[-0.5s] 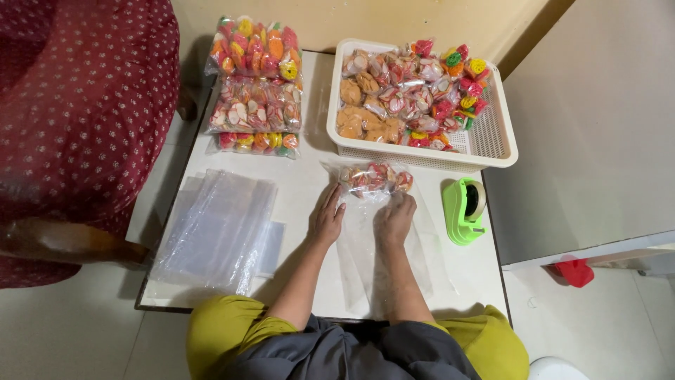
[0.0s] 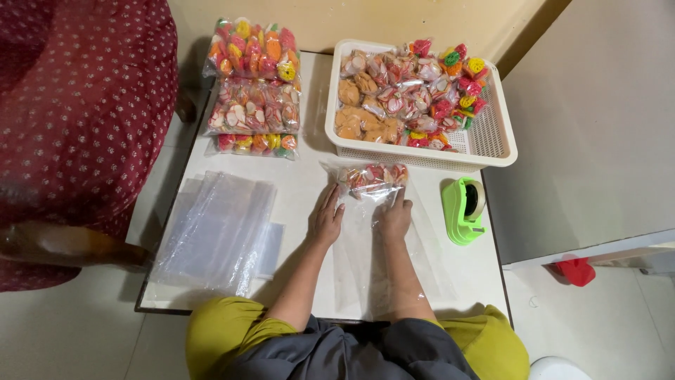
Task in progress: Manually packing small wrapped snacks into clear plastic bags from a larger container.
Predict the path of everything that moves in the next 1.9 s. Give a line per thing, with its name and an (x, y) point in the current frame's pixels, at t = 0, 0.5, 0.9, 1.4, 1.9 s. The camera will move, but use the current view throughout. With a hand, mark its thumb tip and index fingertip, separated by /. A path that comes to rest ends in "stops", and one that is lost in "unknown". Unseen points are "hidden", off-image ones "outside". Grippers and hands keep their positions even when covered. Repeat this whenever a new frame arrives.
left hand: (343, 206)/(338, 187) (343, 206)/(339, 187) (343, 205)/(339, 185) (343, 205)/(335, 186) (342, 206)/(339, 206)
right hand: (384, 207)/(404, 187) (389, 204)/(397, 183) (394, 188)/(401, 182) (380, 210)/(389, 194) (378, 208)/(384, 187)

